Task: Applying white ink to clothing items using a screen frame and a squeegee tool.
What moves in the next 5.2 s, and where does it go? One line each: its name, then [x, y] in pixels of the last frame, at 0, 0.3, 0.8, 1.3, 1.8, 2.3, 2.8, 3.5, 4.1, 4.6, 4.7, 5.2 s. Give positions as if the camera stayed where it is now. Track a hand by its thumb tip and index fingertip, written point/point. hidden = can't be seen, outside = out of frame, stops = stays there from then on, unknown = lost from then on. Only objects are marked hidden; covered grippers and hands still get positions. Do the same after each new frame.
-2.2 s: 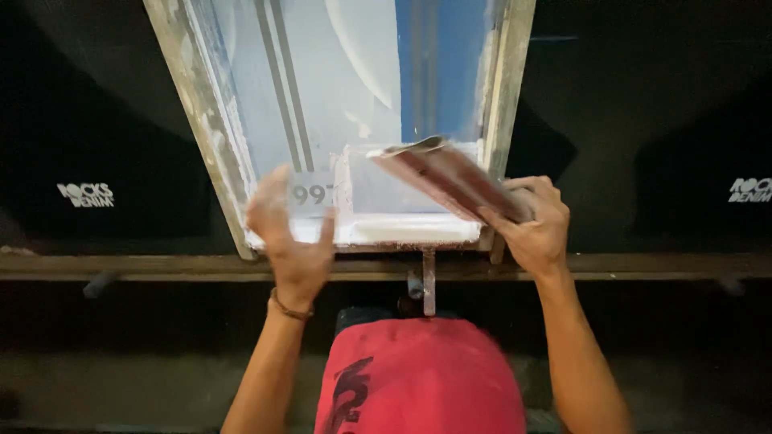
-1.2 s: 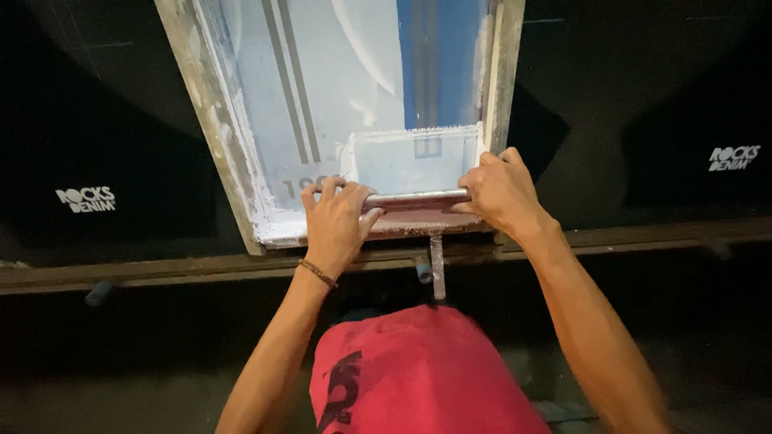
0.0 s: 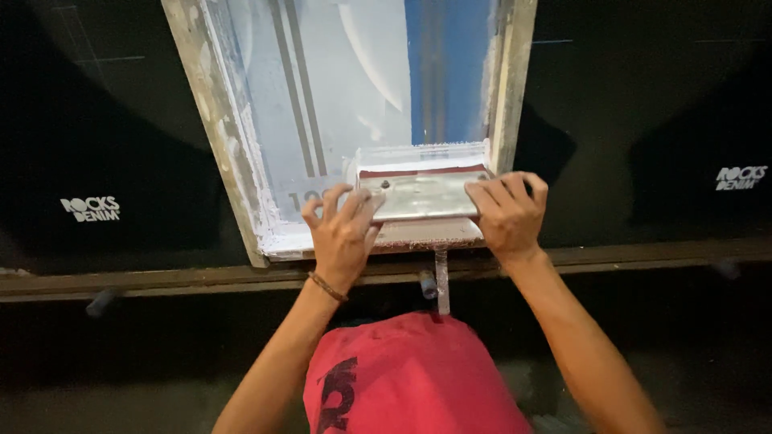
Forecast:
metal squeegee with red blade: [425, 194] [426, 239] [428, 188] [427, 239] [425, 254] [424, 266] [460, 201] [543, 173] [533, 166] [536, 160] [538, 159] [543, 147]
screen printing frame: [364, 111] [364, 111] [364, 111] [364, 111] [364, 111] [364, 111] [364, 111] [366, 101] [369, 99] [385, 93] stops
left hand: [379, 211]/[382, 200] [379, 265]/[387, 244] [387, 199]/[387, 190] [383, 255]/[386, 245] [378, 266]/[386, 258] [378, 281]/[382, 265] [337, 230]/[320, 204] [250, 209]/[232, 193] [248, 204]/[230, 184] [242, 210]/[237, 183] [237, 213]/[248, 182] [234, 216]/[246, 185]
right hand: [467, 186]/[471, 188] [476, 239]/[467, 236] [480, 176]/[481, 184] [470, 232]/[470, 233] [472, 248]/[465, 248] [467, 261]/[466, 259] [492, 215]/[508, 229] [534, 204]/[531, 210] [541, 202]/[528, 203] [542, 188]/[539, 217] [555, 198]/[544, 199] [559, 188]/[553, 180]

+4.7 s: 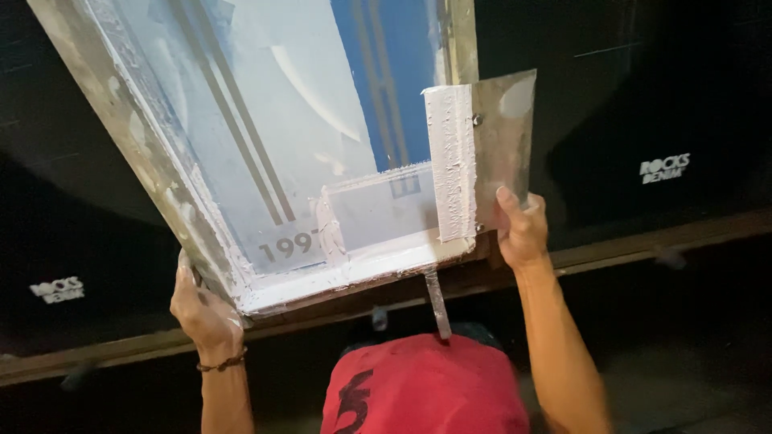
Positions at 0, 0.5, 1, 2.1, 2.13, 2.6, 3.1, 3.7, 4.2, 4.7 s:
metal squeegee with red blade: [480, 158] [482, 146] [494, 154] [488, 160] [489, 161] [475, 159] [466, 152] [469, 160] [397, 237] [388, 240]
screen printing frame: [304, 130] [305, 129] [307, 151] [309, 158] [310, 159] [307, 160] [304, 169] [300, 167] [281, 176] [281, 176]
left hand: [185, 271]/[195, 236] [183, 274]/[193, 238] [198, 265]/[192, 237] [190, 266]/[190, 236] [190, 265]/[190, 235] [191, 264]/[187, 238] [176, 246]/[172, 224] [186, 247]/[165, 228] [356, 267]/[334, 222] [340, 255]/[336, 240]
right hand: [503, 193]/[494, 196] [504, 184]/[498, 176] [498, 182]/[500, 190] [493, 191]/[494, 196] [492, 190]/[493, 197] [486, 186]/[485, 201] [475, 177]/[476, 201] [471, 193]/[490, 224] [424, 241]/[446, 231] [427, 232]/[438, 211]

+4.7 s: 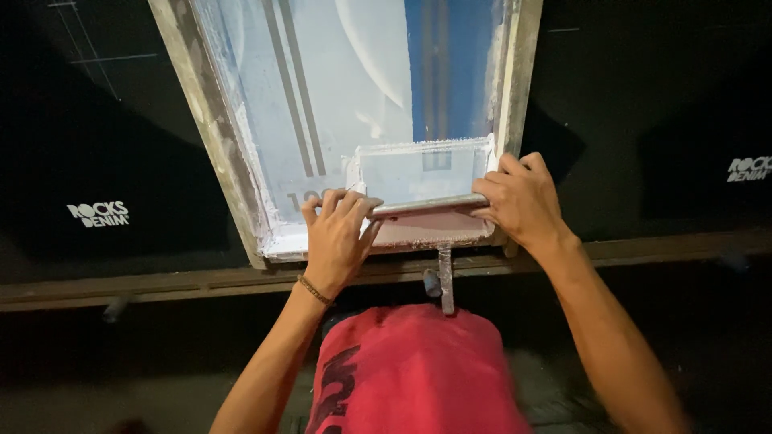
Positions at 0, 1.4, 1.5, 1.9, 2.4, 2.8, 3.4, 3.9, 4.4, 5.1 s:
metal squeegee with red blade: [429, 213] [431, 177] [428, 183] [427, 238] [426, 218] [426, 208] [428, 262] [427, 268] [432, 263] [543, 179]
left hand: [380, 220]/[380, 203] [371, 187]/[374, 170] [370, 192]/[375, 183] [371, 254]/[382, 244] [370, 231]/[376, 221] [369, 221]/[378, 213] [376, 275]/[383, 266] [374, 282]/[383, 273] [378, 268]/[381, 260] [257, 223]/[229, 204]
right hand: [469, 214]/[485, 194] [463, 171]/[492, 165] [481, 173]/[485, 175] [482, 249]/[471, 234] [486, 223]/[479, 213] [485, 209]/[479, 206] [480, 269]/[473, 265] [479, 275]/[468, 265] [484, 268]/[489, 264] [534, 214]/[546, 206]

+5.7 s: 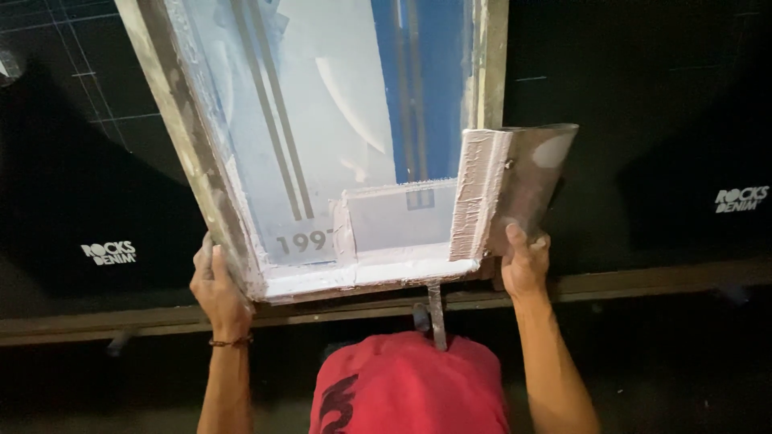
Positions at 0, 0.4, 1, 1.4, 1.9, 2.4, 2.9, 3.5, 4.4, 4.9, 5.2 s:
metal squeegee with red blade: [509, 193] [511, 194] [500, 187] [512, 182] [515, 177] [511, 183] [504, 190] [499, 186] [441, 222] [398, 219] [395, 240]
screen printing frame: [341, 135] [352, 132] [347, 133] [355, 138] [362, 156] [369, 157] [357, 153] [358, 153] [349, 158] stops
left hand: [219, 247]/[210, 229] [229, 222]/[217, 200] [203, 257]/[223, 216] [197, 259]/[220, 215] [213, 250]/[235, 242] [208, 243]/[214, 216] [204, 255]/[205, 228] [210, 238]/[209, 215] [292, 247]/[255, 223] [345, 224]/[342, 192] [344, 243]/[341, 227]
right hand: [510, 228]/[514, 233] [504, 218]/[520, 234] [517, 225]/[509, 216] [535, 222]/[534, 213] [514, 200]/[532, 233] [516, 208]/[527, 225] [512, 215]/[524, 227] [521, 223]/[516, 219] [461, 243]/[476, 239] [428, 237]/[449, 221] [426, 247]/[447, 229]

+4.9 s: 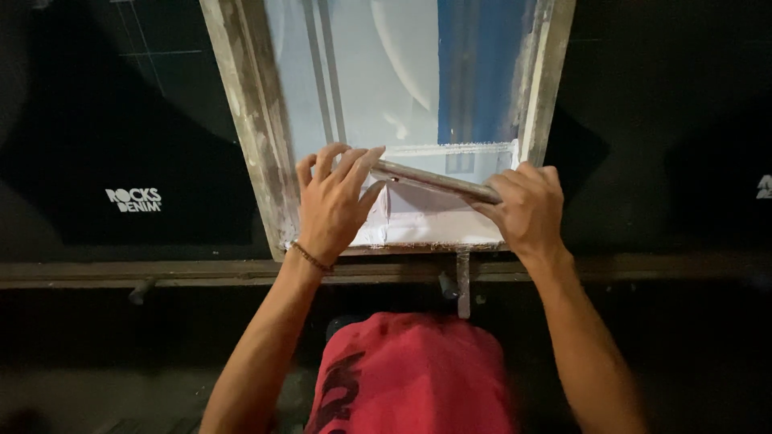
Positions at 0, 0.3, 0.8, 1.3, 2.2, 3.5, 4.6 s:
metal squeegee with red blade: [437, 184] [431, 208] [427, 215] [440, 214] [451, 239] [446, 259] [447, 255]
left hand: [382, 184]/[384, 147] [379, 205]/[377, 188] [378, 219]/[373, 204] [386, 213]/[381, 195] [396, 256]/[404, 248] [394, 276]/[401, 262] [396, 260]/[394, 253]
right hand: [465, 208]/[490, 194] [462, 219]/[486, 204] [465, 223]/[483, 212] [471, 216]/[496, 211] [509, 249]/[495, 238] [501, 269]/[490, 254] [506, 252]/[497, 256]

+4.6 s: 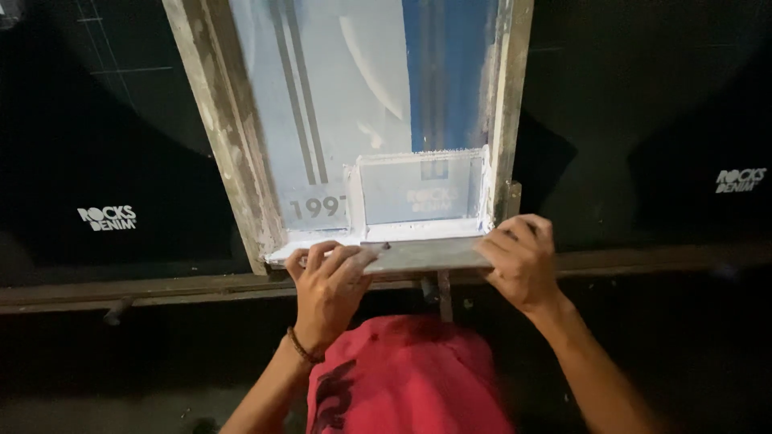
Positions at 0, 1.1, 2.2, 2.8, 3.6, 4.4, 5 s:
metal squeegee with red blade: [428, 254] [541, 168] [518, 162] [521, 150] [532, 165] [519, 167] [501, 167]
screen printing frame: [363, 117] [364, 97] [380, 79] [374, 103] [386, 118] [381, 119] [378, 122]
left hand: [378, 262]/[375, 255] [247, 213]/[229, 196] [234, 204]/[251, 168] [211, 215]/[237, 177] [256, 207]/[248, 182] [234, 195]/[221, 188] [244, 189]/[234, 177]
right hand: [486, 248]/[479, 253] [536, 207]/[537, 202] [541, 201]/[533, 202] [552, 196]/[551, 195] [536, 186]/[536, 204] [531, 191]/[529, 212] [523, 193]/[524, 211]

